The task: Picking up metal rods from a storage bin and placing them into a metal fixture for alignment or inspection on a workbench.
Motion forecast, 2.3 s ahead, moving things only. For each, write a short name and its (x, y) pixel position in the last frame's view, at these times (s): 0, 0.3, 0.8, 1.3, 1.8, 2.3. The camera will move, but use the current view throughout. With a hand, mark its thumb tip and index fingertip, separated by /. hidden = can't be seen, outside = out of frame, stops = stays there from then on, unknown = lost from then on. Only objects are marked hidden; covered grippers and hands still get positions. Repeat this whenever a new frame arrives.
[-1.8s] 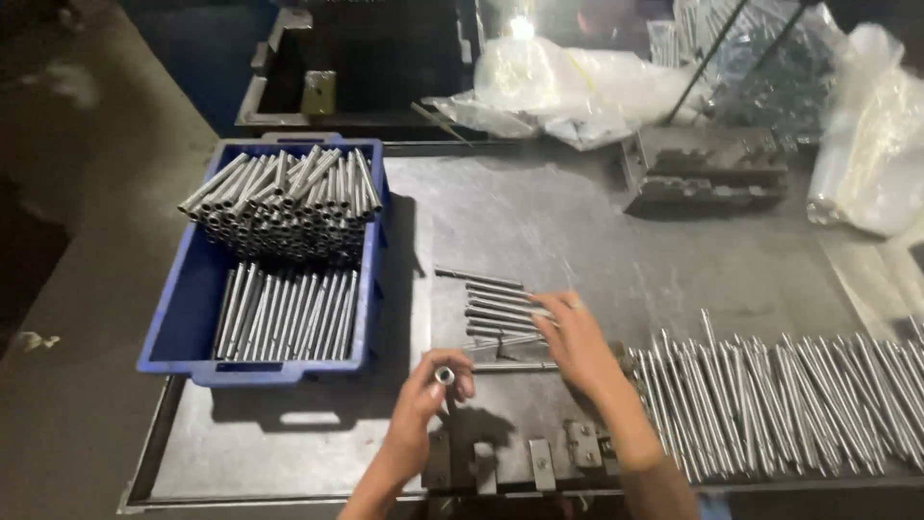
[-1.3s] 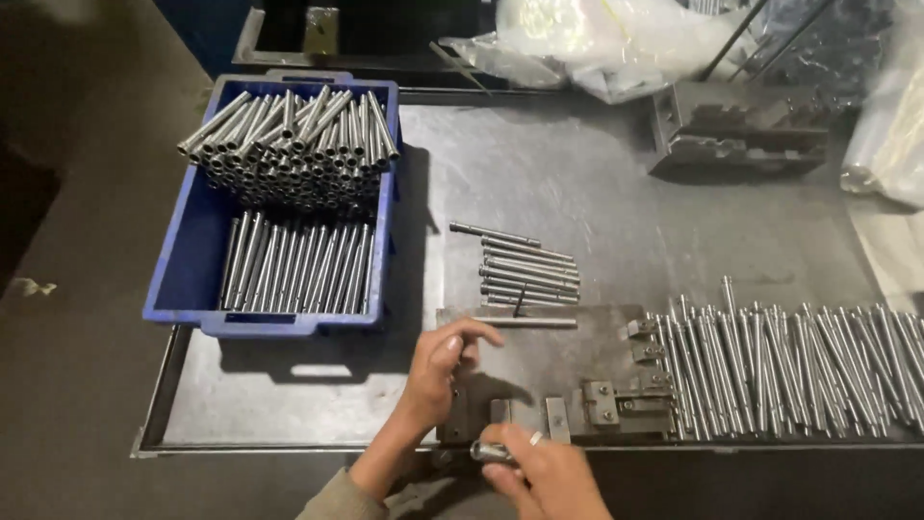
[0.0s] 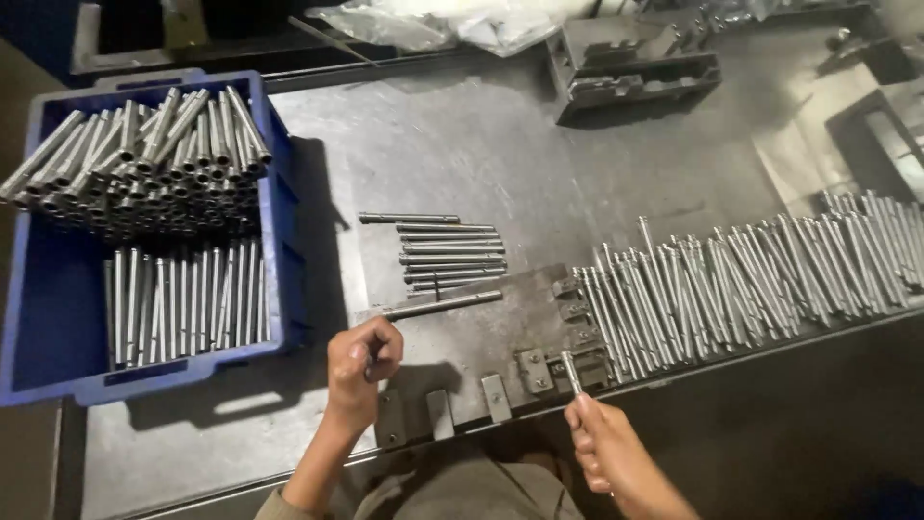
steel tube: (371, 358) (361, 357) (375, 339) (434, 379) (478, 409) (469, 394)
left hand: (366, 345)/(390, 369) (342, 348)/(379, 373) (377, 345)/(406, 332) (330, 385)/(365, 352) (390, 369)/(415, 356) (364, 381)/(391, 369)
right hand: (584, 395)/(582, 431) (596, 407)/(589, 402) (511, 369)/(517, 292) unknown

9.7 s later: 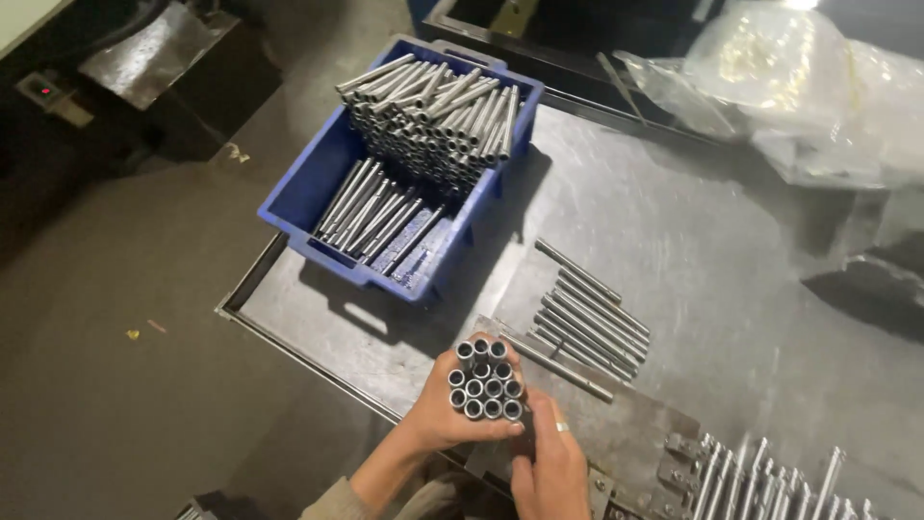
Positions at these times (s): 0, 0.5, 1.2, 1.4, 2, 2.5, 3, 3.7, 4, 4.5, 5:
bundle of steel tubes: (485, 383) (481, 354) (463, 353) (453, 336) (450, 329) (437, 352) (435, 358) (436, 357) (452, 356) (451, 368) (469, 363)
steel tube: hidden (502, 502) (536, 465) outside outside outside outside outside (607, 361) (580, 367) (552, 373)
steel tube: hidden hidden hidden hidden hidden hidden hidden hidden hidden (502, 385) (480, 438)
left hand: (522, 428)/(515, 366) (516, 386)/(505, 347) (489, 387)/(489, 348) (479, 371)/(478, 332) (480, 361)/(479, 330) (471, 381)/(467, 348) (472, 384)/(464, 352) (475, 382)/(467, 351) (484, 381)/(479, 355) (482, 396)/(483, 361) (491, 395)/(499, 353)
right hand: (531, 460)/(517, 391) (500, 507)/(495, 462) (488, 465)/(487, 434) outside/(534, 517) outside outside outside outside (617, 396)/(627, 400) (508, 379)/(485, 369) (476, 459)/(480, 424)

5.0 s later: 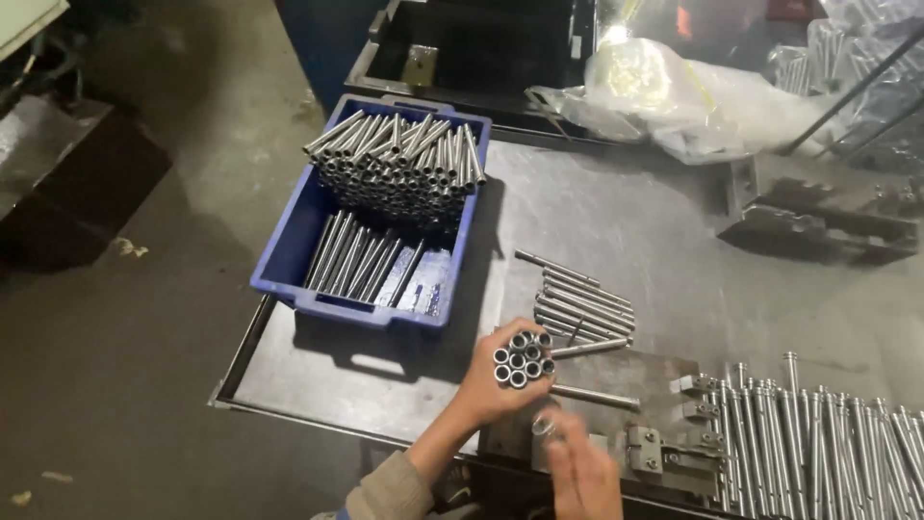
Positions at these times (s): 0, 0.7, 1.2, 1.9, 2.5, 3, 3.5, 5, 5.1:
steel tube: (589, 394) (589, 394) (589, 394) (589, 394) (589, 394) (589, 394) (591, 380) (713, 505) (689, 490)
bundle of steel tubes: (523, 358) (517, 363) (513, 362) (512, 360) (507, 354) (509, 354) (516, 358) (499, 360) (501, 361)
steel tube: (546, 428) (570, 489) outside (848, 441) hidden hidden hidden hidden hidden
left hand: (553, 380)/(548, 341) (553, 377)/(547, 347) (546, 375)/(542, 354) (545, 372)/(539, 348) (543, 365)/(535, 343) (543, 369)/(537, 344) (553, 370)/(541, 343) (534, 374)/(528, 351) (534, 371)/(532, 357)
right hand: (554, 445)/(536, 418) (527, 486)/(529, 481) (682, 486)/(670, 517) (833, 448)/(855, 454) (893, 502)/(835, 429) (847, 517)/(850, 454) (604, 407)/(610, 374) outside (685, 505)/outside

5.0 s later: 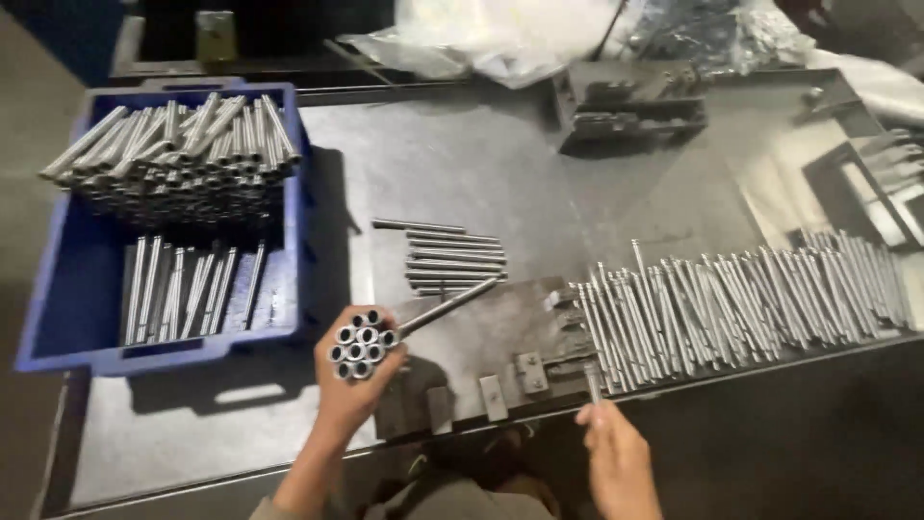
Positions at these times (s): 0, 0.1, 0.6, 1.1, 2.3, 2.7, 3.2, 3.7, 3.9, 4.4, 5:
steel tube: (595, 397) (575, 393) hidden hidden hidden hidden hidden hidden hidden hidden hidden
bundle of steel tubes: (361, 345) (363, 345) (357, 352) (393, 351) (369, 347) (370, 339) (386, 349) (363, 340) (360, 352) (364, 339) (366, 318)
steel tube: hidden hidden hidden hidden (604, 386) (576, 419) hidden hidden hidden hidden hidden
steel tube: hidden hidden hidden hidden hidden hidden hidden (427, 457) (479, 406) (456, 385) (462, 388)
left hand: (402, 345)/(389, 325) (401, 342)/(395, 329) (399, 347)/(386, 326) (436, 358)/(417, 328) (414, 352)/(399, 324) (415, 343)/(399, 317) (439, 347)/(412, 323) (413, 333)/(391, 323) (411, 347)/(380, 317) (410, 336)/(390, 325) (410, 311)/(385, 304)
right hand: (602, 416)/(579, 425) (579, 404)/(558, 430) (596, 383)/(594, 428) (442, 371)/(443, 320) (610, 402)/(590, 415) (570, 394)/(573, 429) (641, 308)/(686, 284) (428, 462)/(409, 445) (446, 417)/(446, 405) (431, 420)/(434, 381) (442, 405)/(441, 389)

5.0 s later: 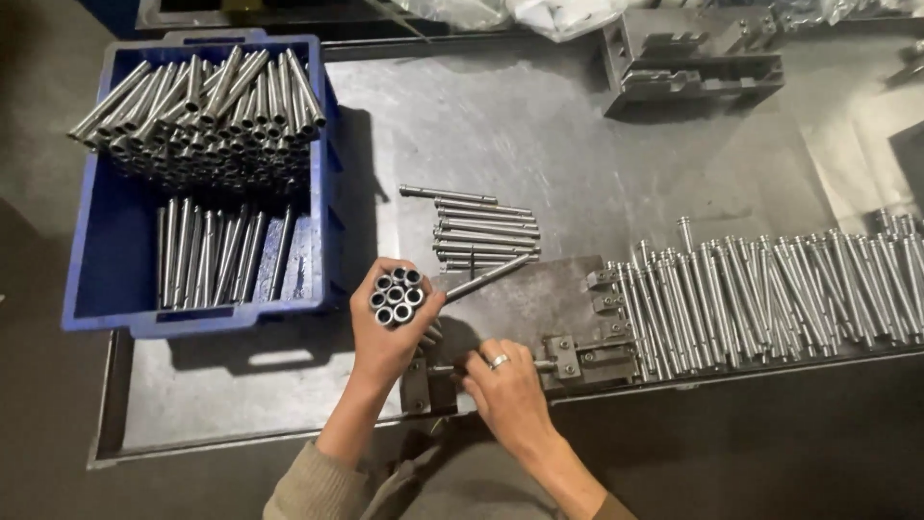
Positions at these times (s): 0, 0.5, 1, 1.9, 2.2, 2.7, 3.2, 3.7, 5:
bundle of steel tubes: (397, 296) (410, 316) (419, 325) (411, 326) (429, 317) (406, 319) (377, 336) (396, 319) (400, 324)
steel tube: (491, 367) (608, 396) (610, 400) hidden hidden hidden hidden hidden hidden
steel tube: hidden hidden hidden hidden (466, 308) (520, 381) (594, 381) (607, 406) hidden
left hand: (442, 291)/(417, 282) (458, 320)/(431, 298) (467, 328)/(440, 306) (460, 326)/(427, 308) (481, 322)/(454, 303) (449, 319)/(425, 289) (408, 320)/(416, 325) (418, 304)/(426, 300) (450, 313)/(430, 316)
right hand: (470, 382)/(470, 366) (614, 417)/(593, 426) (609, 381)/(605, 416) (685, 297)/(743, 274) (491, 349)/(472, 317) (490, 392)/(484, 377) (595, 395)/(587, 359) (603, 375)/(592, 398) (456, 442)/(453, 425)

